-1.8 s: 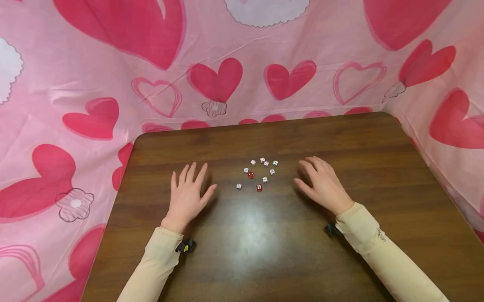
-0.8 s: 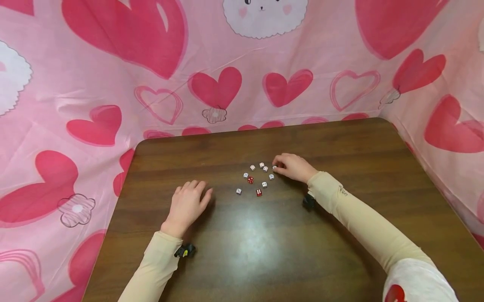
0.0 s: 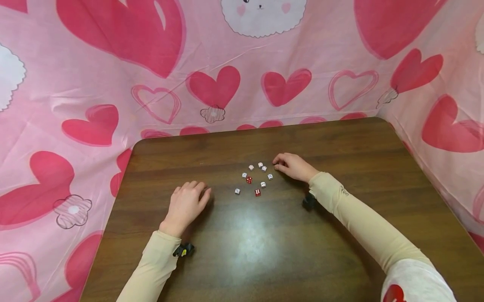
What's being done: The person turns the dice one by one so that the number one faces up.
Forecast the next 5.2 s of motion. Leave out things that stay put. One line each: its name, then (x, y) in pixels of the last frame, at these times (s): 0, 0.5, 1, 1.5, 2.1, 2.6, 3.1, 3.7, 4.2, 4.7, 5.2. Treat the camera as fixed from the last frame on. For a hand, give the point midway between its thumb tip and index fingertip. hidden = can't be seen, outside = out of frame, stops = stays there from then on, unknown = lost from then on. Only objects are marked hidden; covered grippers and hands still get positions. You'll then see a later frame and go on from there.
white die: (275, 166) (278, 168) (281, 176) (285, 187) (287, 199) (289, 207) (290, 210) (289, 210) stops
left hand: (207, 191) (207, 192) (207, 194) (208, 194) (209, 195) (210, 196) (213, 197) (230, 192) (238, 192) stops
right hand: (275, 167) (278, 170) (282, 178) (285, 190) (288, 203) (289, 211) (290, 214) (290, 213) (289, 212) stops

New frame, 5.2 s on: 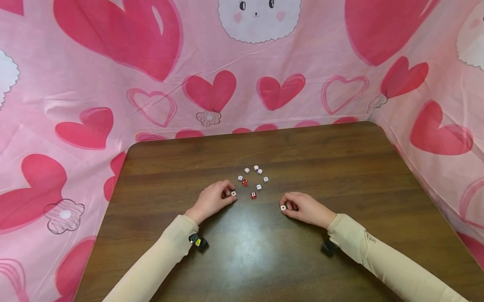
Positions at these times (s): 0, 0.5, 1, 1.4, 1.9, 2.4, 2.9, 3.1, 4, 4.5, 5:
white die: (234, 194) (239, 204) (252, 213) (259, 214) (264, 214) stops
left hand: (235, 197) (240, 208) (253, 218) (260, 218) (265, 217) stops
right hand: (283, 212) (283, 212) (282, 215) (280, 216) (277, 217) (274, 199) (265, 179) stops

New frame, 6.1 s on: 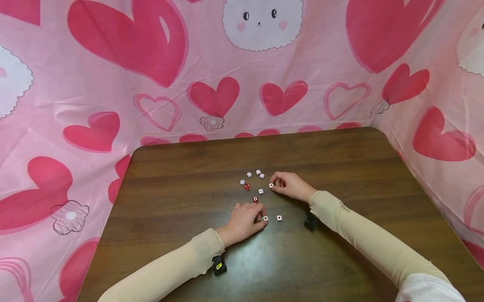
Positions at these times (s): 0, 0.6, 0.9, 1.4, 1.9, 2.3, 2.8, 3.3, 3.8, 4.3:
white die: (271, 185) (274, 190) (277, 193) (283, 200) (286, 208) (287, 213) (289, 219) stops
left hand: (266, 222) (266, 223) (266, 223) (266, 223) (267, 223) (267, 223) (267, 222) (257, 218) (253, 202) (256, 201)
right hand: (271, 188) (274, 192) (277, 196) (283, 203) (288, 212) (288, 216) (289, 222) stops

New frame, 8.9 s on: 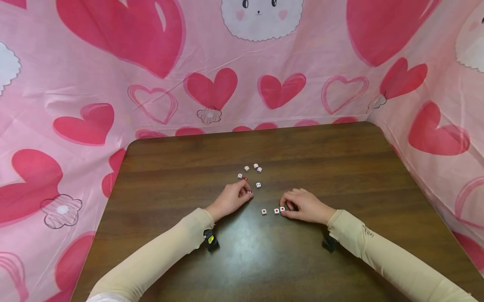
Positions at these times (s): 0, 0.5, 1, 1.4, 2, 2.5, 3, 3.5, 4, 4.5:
red die: (250, 193) (250, 193) (250, 195) (249, 200) (253, 211) stops
left hand: (252, 196) (251, 197) (250, 198) (250, 205) (255, 216) stops
right hand: (282, 213) (282, 213) (283, 213) (282, 213) (283, 213) (283, 214) (282, 205) (272, 179) (260, 170) (260, 171)

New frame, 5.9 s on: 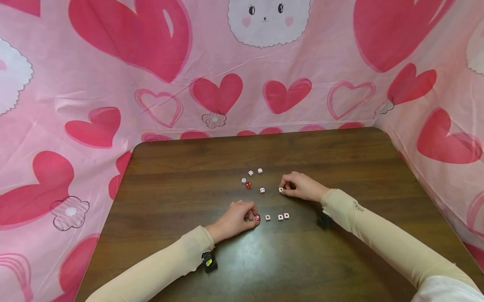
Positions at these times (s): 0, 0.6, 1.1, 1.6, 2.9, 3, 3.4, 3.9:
white die: (281, 190) (288, 204) (294, 214) stops
left hand: (258, 223) (258, 222) (259, 223) (254, 208) (244, 185) stops
right hand: (281, 193) (289, 209) (295, 218) stops

